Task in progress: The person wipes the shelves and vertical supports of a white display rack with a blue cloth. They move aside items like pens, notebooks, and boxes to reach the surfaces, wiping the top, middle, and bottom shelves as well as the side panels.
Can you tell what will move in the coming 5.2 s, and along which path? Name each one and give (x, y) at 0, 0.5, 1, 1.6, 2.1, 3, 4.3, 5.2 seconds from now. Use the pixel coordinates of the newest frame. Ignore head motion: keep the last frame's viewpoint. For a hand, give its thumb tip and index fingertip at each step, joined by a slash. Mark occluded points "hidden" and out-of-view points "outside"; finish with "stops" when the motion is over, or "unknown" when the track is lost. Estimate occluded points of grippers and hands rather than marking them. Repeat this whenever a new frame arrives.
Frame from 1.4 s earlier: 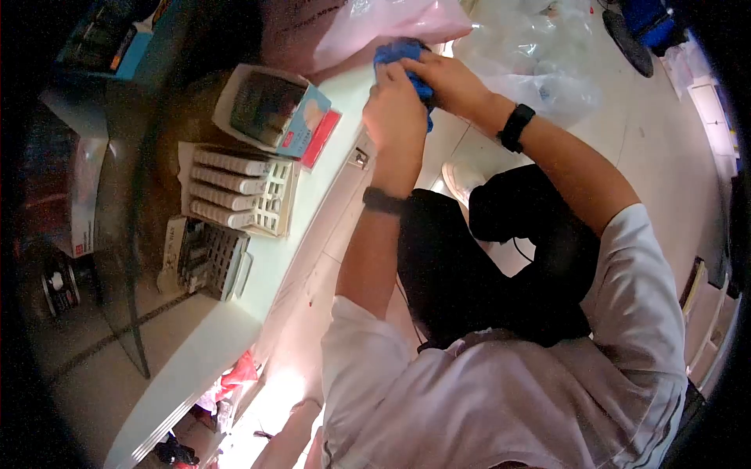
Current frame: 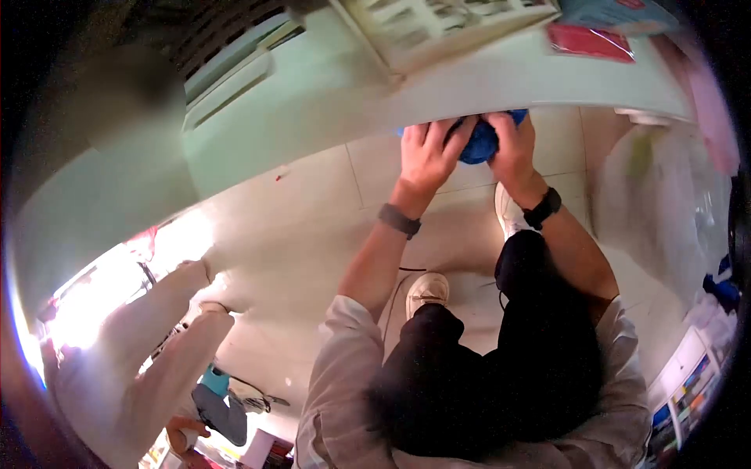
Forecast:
blue cloth: (476, 137) (413, 146) (310, 166) (331, 178) (285, 176) (285, 171) (688, 144) hidden
left hand: (448, 135)/(460, 121) (397, 139)/(403, 136) (307, 158)/(300, 160) (329, 192)/(322, 194) (288, 195)/(271, 170) (305, 194)/(277, 167) (675, 152)/(703, 144) unknown
right hand: (471, 125)/(473, 110) (411, 145)/(407, 123) (348, 173)/(302, 158) (368, 199)/(327, 180) (367, 209)/(276, 158) (380, 209)/(348, 173) (689, 163)/(694, 130) unknown

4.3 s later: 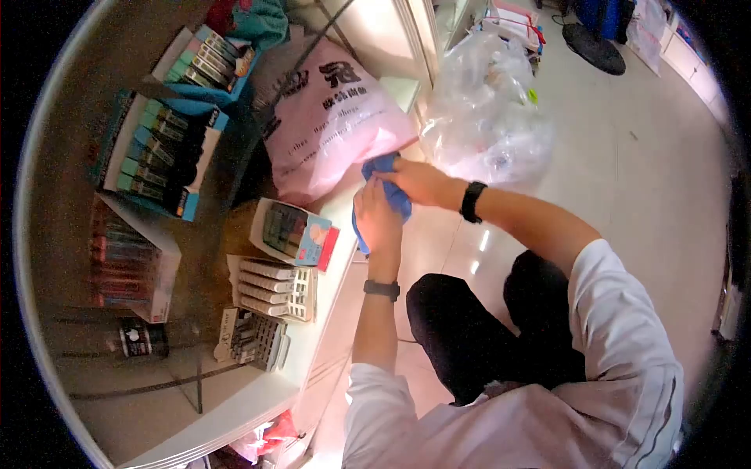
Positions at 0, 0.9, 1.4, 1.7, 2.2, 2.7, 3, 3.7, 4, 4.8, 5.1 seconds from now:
blue cloth: (383, 191) (438, 65) (395, 92) (383, 101) (395, 102) (424, 63) outside outside (404, 8) outside outside
left hand: (385, 205)/(380, 180) (431, 80)/(433, 62) (387, 110)/(386, 95) (382, 116)/(381, 107) (395, 129)/(389, 105) (422, 73)/(414, 54) outside outside (420, 18)/(425, 10) outside outside
right hand: (397, 186)/(380, 177) (445, 91)/(429, 53) (404, 109)/(393, 96) (399, 114)/(389, 104) (408, 113)/(394, 101) (433, 75)/(418, 52) outside outside (416, 13)/(419, 8) outside outside

